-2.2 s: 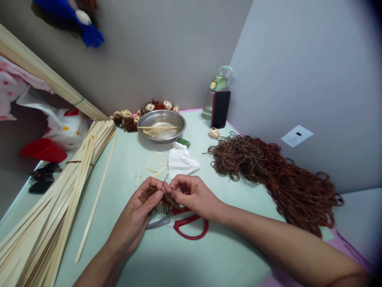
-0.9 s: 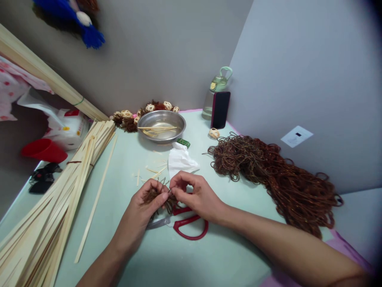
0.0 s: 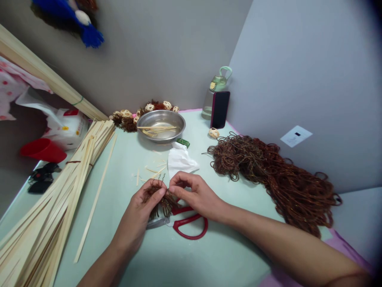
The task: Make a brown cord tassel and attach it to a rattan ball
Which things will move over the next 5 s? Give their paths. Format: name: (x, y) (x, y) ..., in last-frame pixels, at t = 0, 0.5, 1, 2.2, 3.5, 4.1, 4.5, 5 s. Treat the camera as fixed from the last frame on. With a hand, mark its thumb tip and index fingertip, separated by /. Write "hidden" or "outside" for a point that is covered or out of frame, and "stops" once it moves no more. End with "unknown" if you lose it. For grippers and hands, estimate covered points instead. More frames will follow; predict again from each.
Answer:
left hand: (166, 187)/(166, 189) (169, 190)/(166, 195) (168, 191)/(168, 193) (167, 189)/(166, 192) (165, 187)/(163, 192) (158, 184)/(157, 189) (164, 186)/(163, 188) (160, 185)/(158, 190)
right hand: (169, 188)/(172, 192) (173, 197)/(173, 196) (168, 186)/(180, 199) (172, 197)/(174, 196) (169, 195)/(172, 195) (169, 197)/(173, 196) (170, 191)/(173, 193) (170, 195)/(173, 195)

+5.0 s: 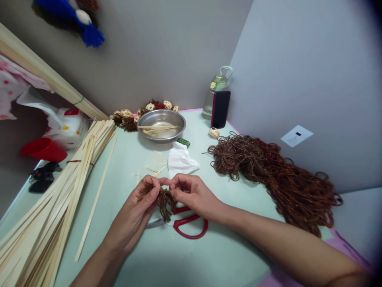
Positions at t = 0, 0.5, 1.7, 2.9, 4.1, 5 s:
brown cord tassel with rattan ball: (164, 202) (163, 200) (161, 193) (161, 194) (161, 198) (162, 200)
left hand: (160, 184)/(158, 190) (170, 192)/(170, 187) (163, 185)/(162, 185) (164, 190)/(163, 187) (161, 183)/(159, 187) (162, 184)/(163, 189)
right hand: (170, 194)/(173, 194) (169, 184)/(171, 191) (163, 198)/(167, 189) (167, 189)/(166, 185) (162, 202)/(170, 207) (164, 195)/(170, 196)

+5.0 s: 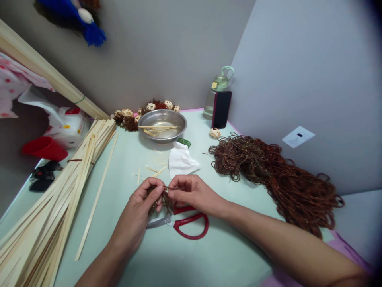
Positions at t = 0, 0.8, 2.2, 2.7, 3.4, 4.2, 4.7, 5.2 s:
left hand: (163, 184)/(164, 189) (168, 188)/(168, 188) (169, 189)/(167, 195) (169, 190)/(167, 193) (171, 193)/(167, 197) (167, 187)/(166, 194) (164, 184)/(162, 190) (167, 188)/(166, 194)
right hand: (166, 194)/(171, 196) (170, 182)/(174, 189) (169, 184)/(180, 197) (169, 193)/(172, 193) (172, 198)/(173, 196) (172, 198)/(174, 195) (169, 192)/(176, 193) (166, 189)/(173, 197)

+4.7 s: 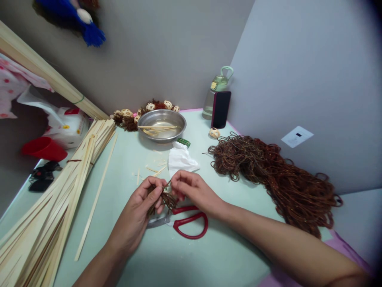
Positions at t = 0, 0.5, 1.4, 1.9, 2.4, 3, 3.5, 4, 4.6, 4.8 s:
brown cord tassel with rattan ball: (162, 201) (163, 203) (163, 203) (163, 203) (163, 206) (164, 207) (163, 209) (163, 204) (163, 201) (163, 199)
left hand: (163, 184)/(161, 190) (167, 188)/(166, 195) (164, 186)/(165, 190) (165, 186)/(164, 191) (167, 186)/(168, 193) (168, 188)/(168, 195) (168, 190)/(164, 196) (164, 185)/(163, 192) (165, 186)/(164, 193) (168, 191)/(166, 190)
right hand: (169, 192)/(175, 193) (166, 190)/(173, 197) (170, 192)/(174, 194) (175, 176)/(176, 183) (167, 186)/(171, 191) (173, 195)/(172, 192) (173, 196)/(172, 194) (171, 197)/(172, 196) (171, 191)/(174, 191) (169, 185)/(171, 189)

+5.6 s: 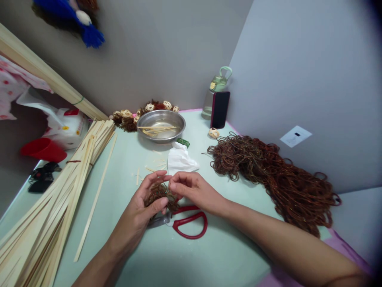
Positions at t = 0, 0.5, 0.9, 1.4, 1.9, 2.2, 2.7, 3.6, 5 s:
left hand: (169, 195)/(166, 173) (173, 196)/(173, 179) (164, 187)/(164, 180) (165, 189)/(159, 191) (165, 188)/(159, 192) (160, 183)/(162, 187) (167, 190)/(163, 190) (167, 189)/(165, 191) (165, 186)/(163, 193)
right hand: (167, 188)/(173, 194) (168, 189)/(169, 193) (165, 195)/(169, 194) (169, 189)/(170, 191) (168, 184)/(172, 189) (168, 184)/(172, 191) (168, 183)/(172, 190) (167, 189)/(170, 189) (173, 183)/(171, 183)

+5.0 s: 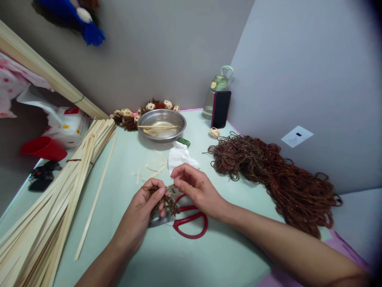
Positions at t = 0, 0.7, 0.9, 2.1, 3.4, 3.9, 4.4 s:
right hand: (174, 183)/(172, 183) (171, 183)/(167, 184) (170, 185)/(167, 185) (167, 190)/(172, 195) (173, 198)/(175, 199) (170, 191)/(173, 192) (177, 171)/(178, 175)

